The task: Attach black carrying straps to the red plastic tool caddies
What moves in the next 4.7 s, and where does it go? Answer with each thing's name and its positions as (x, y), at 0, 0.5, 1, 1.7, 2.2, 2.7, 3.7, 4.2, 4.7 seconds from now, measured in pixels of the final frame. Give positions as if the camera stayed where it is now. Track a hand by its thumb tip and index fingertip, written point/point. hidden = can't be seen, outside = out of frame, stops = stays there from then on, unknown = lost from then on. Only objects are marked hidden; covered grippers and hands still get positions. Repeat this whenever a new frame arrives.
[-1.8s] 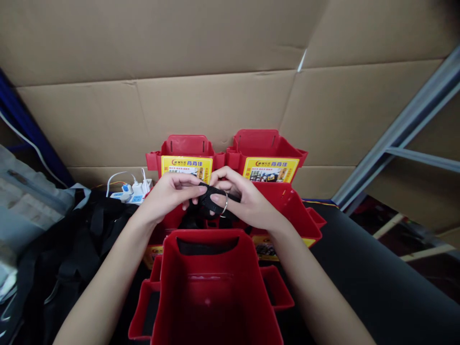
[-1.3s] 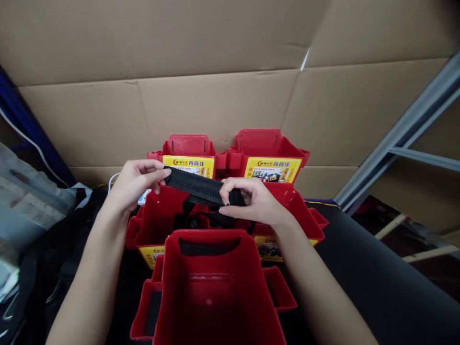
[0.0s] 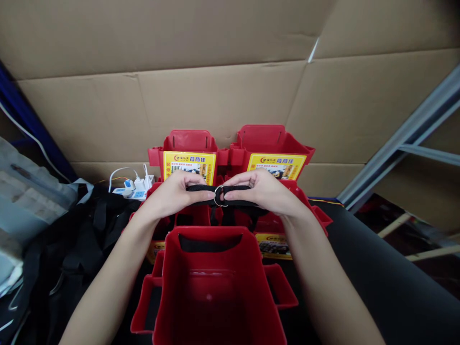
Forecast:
red plastic tool caddy: (213, 290) (213, 290) (213, 290) (213, 290) (213, 290) (213, 290) (284, 327) (324, 248) (349, 200)
black carrying strap: (218, 196) (228, 192) (223, 234) (208, 242) (218, 245) (213, 249) (350, 179) stops
left hand: (217, 195)/(204, 200) (213, 195)/(217, 193) (222, 264)/(223, 280) (160, 226)/(173, 220) (204, 299)/(203, 299) (190, 235)/(193, 212) (157, 331)/(187, 305) (200, 342)/(228, 324) (203, 330)/(225, 304)
right hand: (224, 196)/(217, 190) (234, 179)/(229, 174) (240, 286)/(210, 278) (250, 244)/(234, 234) (237, 296)/(217, 291) (244, 251)/(240, 231) outside unknown

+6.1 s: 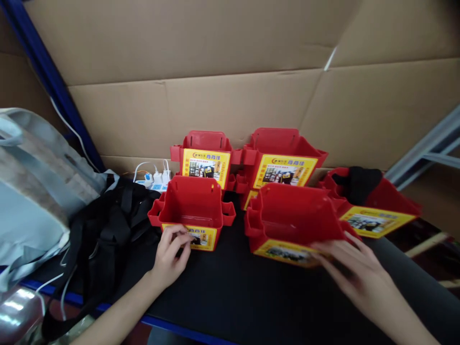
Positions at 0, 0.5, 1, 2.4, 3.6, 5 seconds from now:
red plastic tool caddy: (295, 226) (265, 251) (229, 282) stops
black carrying strap: hidden hidden (126, 175) (275, 226) (321, 172) (285, 227)
left hand: (186, 243)/(192, 240) (140, 218)/(147, 208) (122, 153)/(129, 149) (192, 203)/(194, 204) (300, 187)/(304, 182) (253, 194)/(249, 195)

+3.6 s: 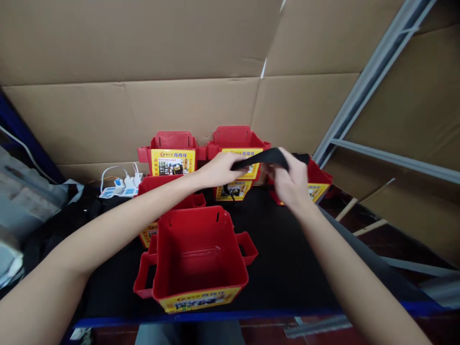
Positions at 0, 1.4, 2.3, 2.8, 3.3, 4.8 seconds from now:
black carrying strap: (259, 158) (240, 205) (247, 222) (244, 224) (243, 223) (251, 211)
left hand: (247, 171)/(250, 168) (214, 183)/(212, 184) (214, 216)/(221, 219) (215, 216)/(220, 216) stops
right hand: (273, 160)/(267, 165) (241, 212)/(220, 167) (225, 212)/(220, 214) (221, 213)/(219, 215) (219, 211)/(213, 211) (215, 215)/(210, 207)

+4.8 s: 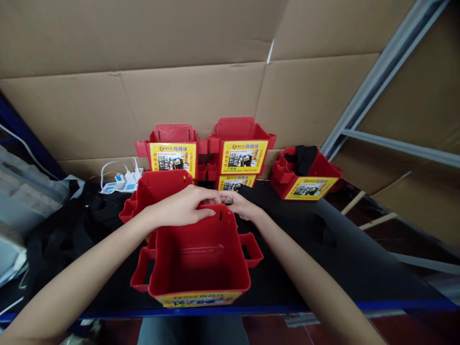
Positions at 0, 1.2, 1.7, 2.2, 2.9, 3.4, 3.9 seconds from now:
red plastic tool caddy: (198, 257) (200, 258) (201, 265) (222, 243) (222, 249) (229, 243) (234, 242)
black carrying strap: (255, 206) (254, 223) (246, 197) hidden hidden (200, 262) (223, 266)
left hand: (215, 212)/(223, 209) (229, 212)/(227, 212) (219, 236)/(224, 245) unknown
right hand: (217, 210)/(211, 202) (232, 214)/(220, 201) (235, 219)/(219, 204) (239, 202)/(224, 190) (234, 210)/(230, 208) stops

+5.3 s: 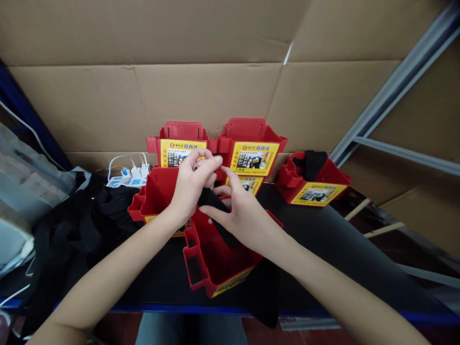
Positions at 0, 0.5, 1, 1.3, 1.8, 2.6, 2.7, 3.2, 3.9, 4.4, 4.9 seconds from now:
red plastic tool caddy: (224, 254) (224, 254) (224, 254) (224, 254) (223, 246) (222, 248) (223, 247) (227, 246) stops
black carrying strap: (219, 213) (227, 220) (208, 219) (207, 218) (221, 218) (215, 218) (216, 217) (223, 241) (208, 207) stops
left hand: (222, 158)/(213, 164) (216, 201)/(217, 195) (194, 201)/(206, 209) (191, 206)/(200, 214) (191, 200)/(196, 209) (160, 171)/(166, 158) (182, 193)/(194, 183) (179, 193)/(195, 180) (182, 181)/(185, 185) (186, 184)/(186, 188) (186, 194)/(189, 195)
right hand: (202, 206)/(215, 167) (215, 212)/(217, 221) (208, 217)/(210, 223) (210, 214)/(212, 219) (214, 198)/(211, 197) (221, 200)/(212, 198) (221, 200)/(212, 197) (221, 201)/(212, 199) (226, 201)/(214, 202) (226, 201)/(212, 200) (219, 200)/(212, 199)

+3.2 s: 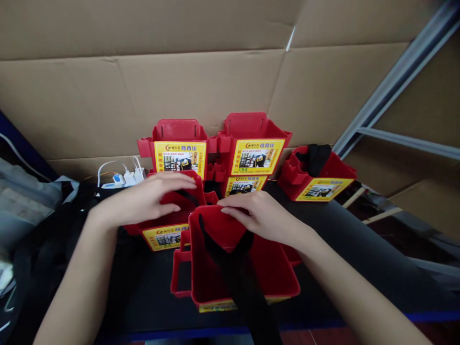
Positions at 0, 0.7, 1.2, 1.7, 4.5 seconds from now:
black carrying strap: (234, 259) (211, 216) (216, 216) (215, 218) (168, 175)
left hand: (178, 204)/(195, 187) (180, 188)/(183, 191) (185, 191)/(185, 195) (186, 203)/(189, 203) (146, 186)/(180, 194)

